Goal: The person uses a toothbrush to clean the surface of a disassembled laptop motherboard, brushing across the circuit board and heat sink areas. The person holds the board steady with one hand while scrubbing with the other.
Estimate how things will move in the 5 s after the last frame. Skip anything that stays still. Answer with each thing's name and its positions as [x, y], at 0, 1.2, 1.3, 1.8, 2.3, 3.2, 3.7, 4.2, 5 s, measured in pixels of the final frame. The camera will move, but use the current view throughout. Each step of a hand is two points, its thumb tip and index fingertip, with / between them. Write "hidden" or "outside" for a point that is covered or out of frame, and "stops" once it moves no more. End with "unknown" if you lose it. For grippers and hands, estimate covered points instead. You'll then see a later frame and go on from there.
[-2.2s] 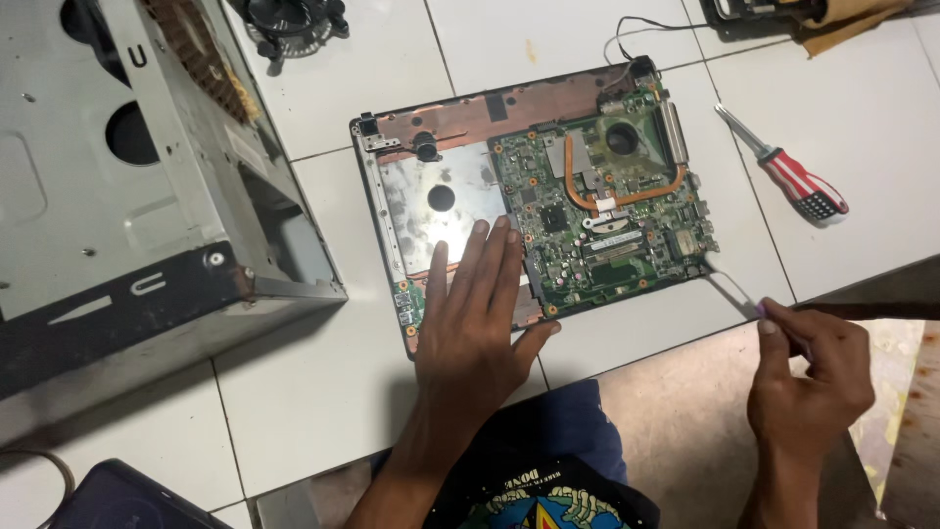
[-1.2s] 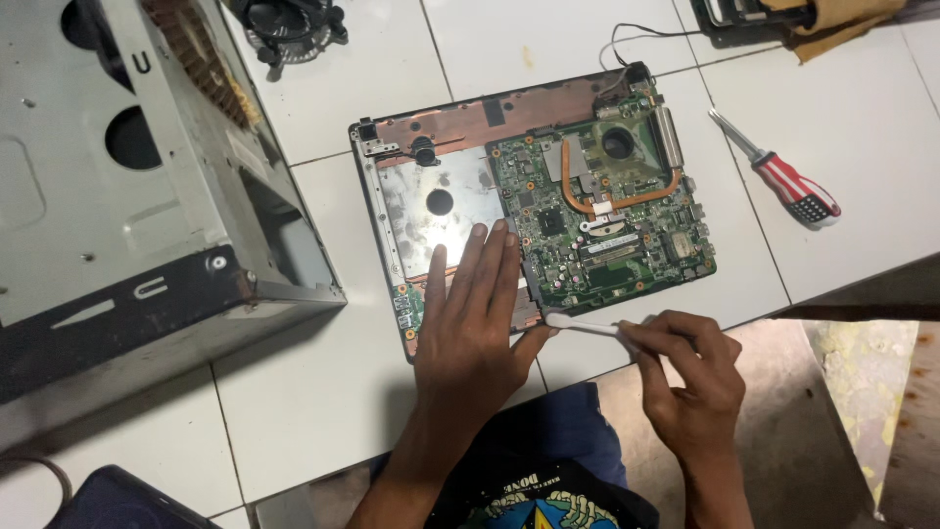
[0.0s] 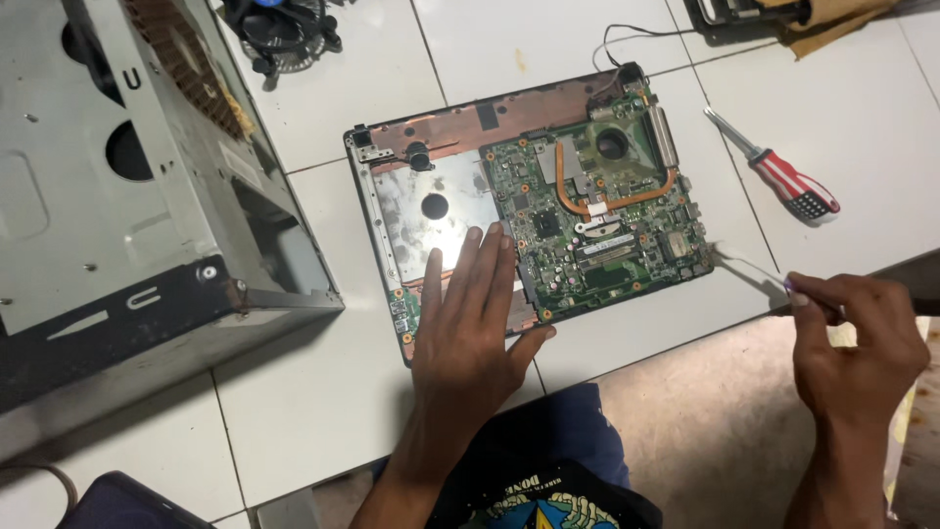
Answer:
white and purple toothbrush: [781, 284] [747, 306] [734, 290] [721, 240] [702, 211] [691, 169] [680, 169] [670, 150] [564, 185]
right hand: [807, 292]/[802, 274] [760, 331]/[761, 301] [746, 312]/[747, 286] [729, 258]/[732, 227] [713, 229]/[711, 204] [708, 189]/[703, 163] [692, 190]/[686, 160] [667, 190]/[664, 161] [586, 222]/[568, 196]

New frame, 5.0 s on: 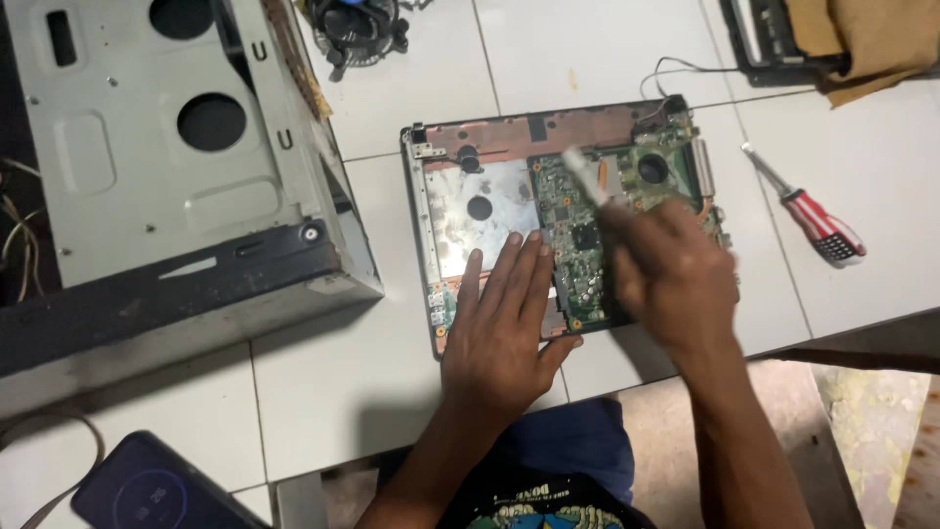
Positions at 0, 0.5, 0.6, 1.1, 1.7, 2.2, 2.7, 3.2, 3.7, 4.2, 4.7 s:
white and purple toothbrush: [605, 204] [571, 245] [584, 256] [637, 338] [698, 325] [674, 305] [715, 252] [692, 254] [687, 258] [656, 231] [646, 271]
right hand: [622, 242]/[608, 214] [598, 286]/[581, 250] [596, 296]/[588, 259] [655, 369]/[646, 345] [701, 364]/[706, 339] [688, 345]/[686, 306] [714, 241]/[744, 257] [693, 252]/[713, 257] [683, 262]/[711, 268] [658, 235]/[677, 237] [646, 279]/[668, 278]

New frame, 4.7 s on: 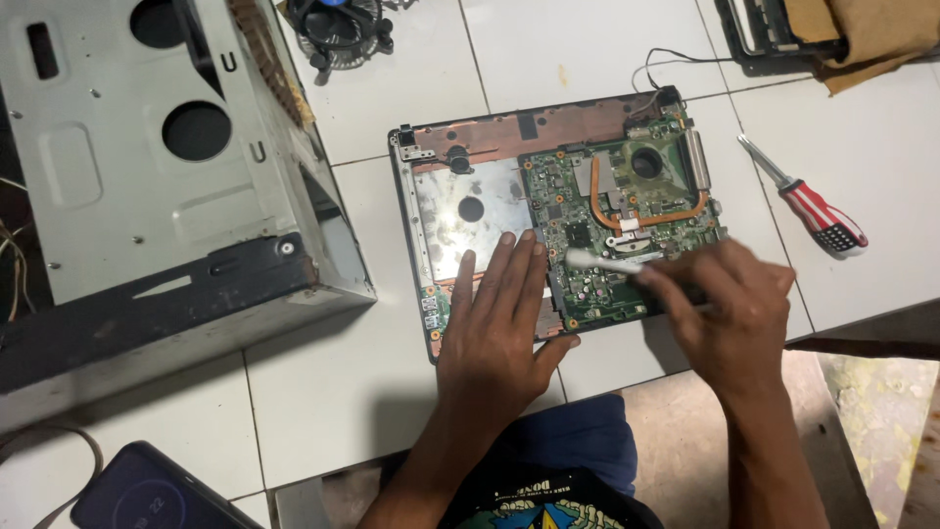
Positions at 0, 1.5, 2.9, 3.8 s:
white and purple toothbrush: [640, 270] [711, 351] [692, 354] [755, 352]
right hand: [640, 278]/[662, 277] [718, 361]/[732, 352] [699, 363]/[707, 348] [766, 362]/[774, 359]

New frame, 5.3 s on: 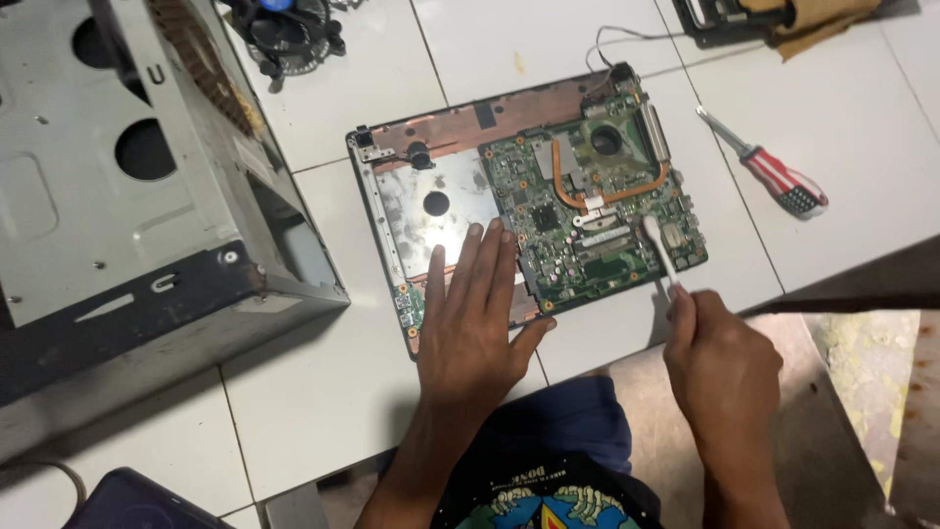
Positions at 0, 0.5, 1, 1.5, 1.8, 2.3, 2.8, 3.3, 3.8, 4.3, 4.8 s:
white and purple toothbrush: [676, 285] [673, 285] [675, 300] [673, 308] [679, 320] [667, 282] [674, 303] [689, 251] [704, 214] [706, 210] [754, 207]
right hand: [680, 299]/[684, 326] [673, 331]/[690, 276] [684, 361]/[684, 306] [681, 371]/[680, 311] [692, 387]/[688, 326] [673, 346]/[667, 289] [681, 369]/[679, 309] [707, 316]/[695, 253] [721, 232]/[727, 208] [708, 217]/[720, 201] [769, 200]/[782, 198]

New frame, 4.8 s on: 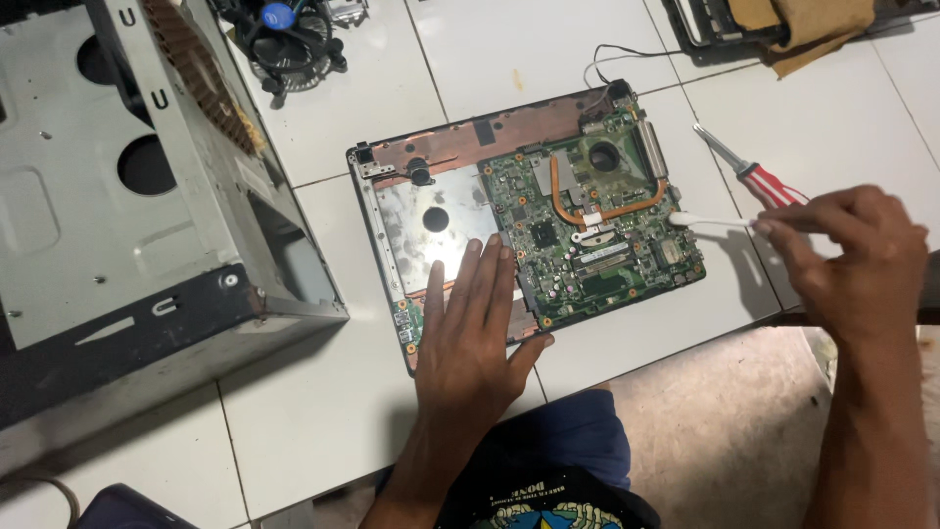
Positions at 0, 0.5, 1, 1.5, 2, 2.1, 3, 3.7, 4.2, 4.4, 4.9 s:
white and purple toothbrush: [748, 222] [747, 222] [765, 291] [739, 204] [743, 201] [754, 190] [673, 173] [697, 180] [674, 127] [630, 172] [592, 158]
right hand: [763, 215]/[775, 213] [756, 218]/[768, 214] [771, 292]/[778, 281] [751, 201]/[760, 196] [751, 203]/[760, 196] [759, 193]/[770, 188] [683, 174]/[691, 166] [703, 175]/[719, 174] [690, 132]/[682, 117] [645, 176]/[637, 160] [608, 166]/[601, 149]

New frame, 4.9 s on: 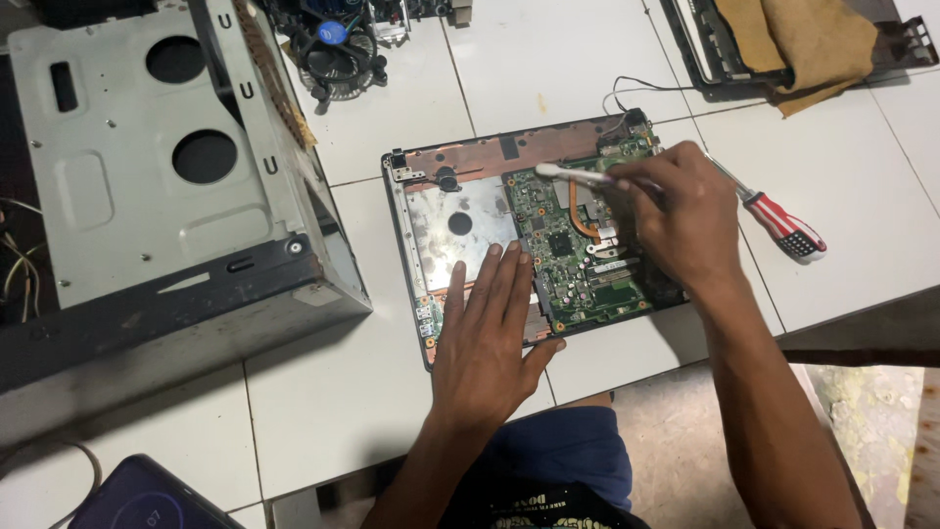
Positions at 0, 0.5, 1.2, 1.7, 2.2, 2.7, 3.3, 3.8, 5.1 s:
white and purple toothbrush: [609, 179] [642, 233] [593, 347] [587, 373] [609, 359] [457, 400] [450, 381] [464, 414] [558, 338]
left hand: [565, 339]/[528, 258] [560, 338]/[526, 258] [482, 324]/[434, 243] [507, 347]/[453, 245] [468, 353]/[426, 249] [408, 319]/[417, 288] [416, 329]/[414, 290] [419, 329]/[416, 311] [416, 329]/[414, 311]
right hand: [624, 188]/[618, 172] [662, 247]/[651, 230] [618, 381]/[605, 350] [591, 417]/[591, 371] [607, 394]/[617, 369] [461, 442]/[457, 401] [457, 429]/[451, 390] [473, 462]/[473, 420] [597, 365]/[565, 331]

